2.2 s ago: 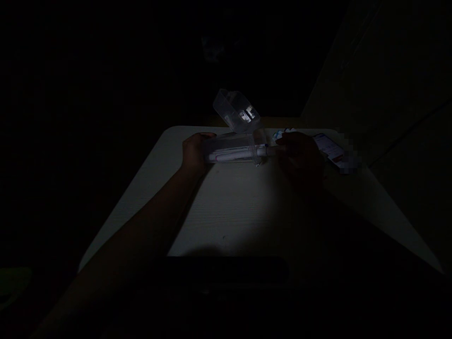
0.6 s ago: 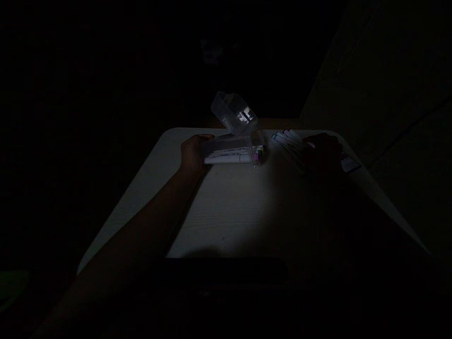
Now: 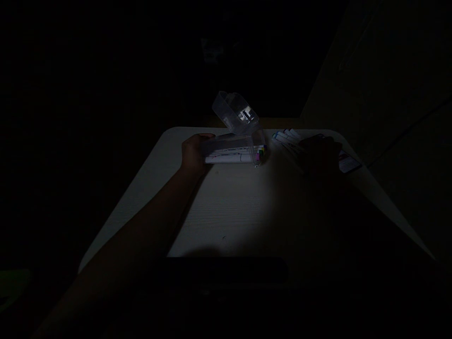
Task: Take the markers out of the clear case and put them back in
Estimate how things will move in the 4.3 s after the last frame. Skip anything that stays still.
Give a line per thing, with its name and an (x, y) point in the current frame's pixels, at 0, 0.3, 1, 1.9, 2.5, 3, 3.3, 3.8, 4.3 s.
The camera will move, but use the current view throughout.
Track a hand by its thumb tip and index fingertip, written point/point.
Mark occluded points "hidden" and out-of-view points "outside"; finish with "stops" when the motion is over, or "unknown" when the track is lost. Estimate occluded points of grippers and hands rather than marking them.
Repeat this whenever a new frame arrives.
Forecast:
white marker with blue ends: hidden hidden hidden (303, 140) (308, 125) (295, 134) (265, 146) (262, 148) (246, 147)
right hand: (300, 151)/(300, 146) (302, 147)/(300, 143) (298, 152)/(294, 146) (300, 141)/(301, 131) (320, 120)/(329, 114) (315, 123)/(322, 118) (278, 148)/(277, 144) (276, 151)/(274, 146) (278, 152)/(274, 144)

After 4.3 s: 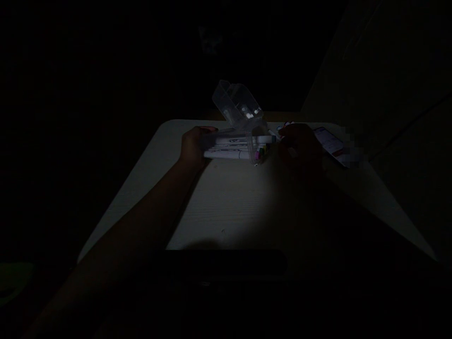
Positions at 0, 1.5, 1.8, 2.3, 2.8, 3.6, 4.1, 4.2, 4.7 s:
white marker with teal ends: hidden (291, 147) (297, 140) (301, 134) (307, 124) (266, 139) (238, 141) (239, 140) hidden
right hand: (278, 145)/(274, 137) (284, 150)/(280, 142) (288, 139)/(288, 130) unknown

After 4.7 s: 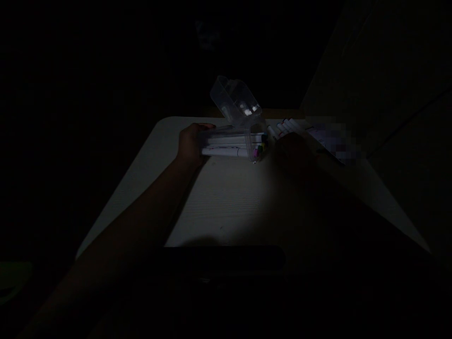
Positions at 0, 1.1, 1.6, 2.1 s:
right hand: (276, 151)/(271, 148) (284, 135)/(281, 128) unknown

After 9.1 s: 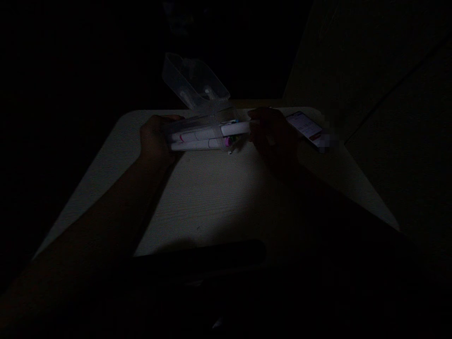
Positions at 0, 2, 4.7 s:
white marker with pink ends: (220, 131) (200, 135) hidden
right hand: (253, 125)/(243, 118) (261, 135)/(270, 116) (283, 91)/(296, 85)

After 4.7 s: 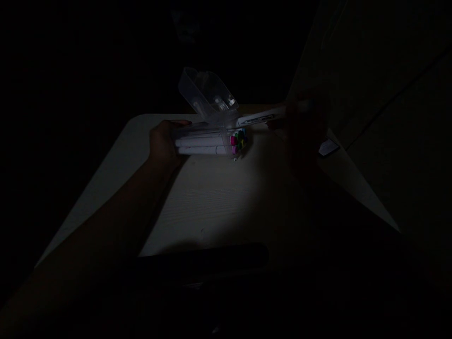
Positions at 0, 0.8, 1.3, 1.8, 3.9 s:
white marker with light blue ends: (272, 114) (235, 126) (223, 127) (213, 129) hidden
right hand: (288, 102)/(300, 97) (259, 126)/(259, 118) (247, 140)/(236, 139) (273, 139)/(273, 135) (261, 124)/(263, 100)

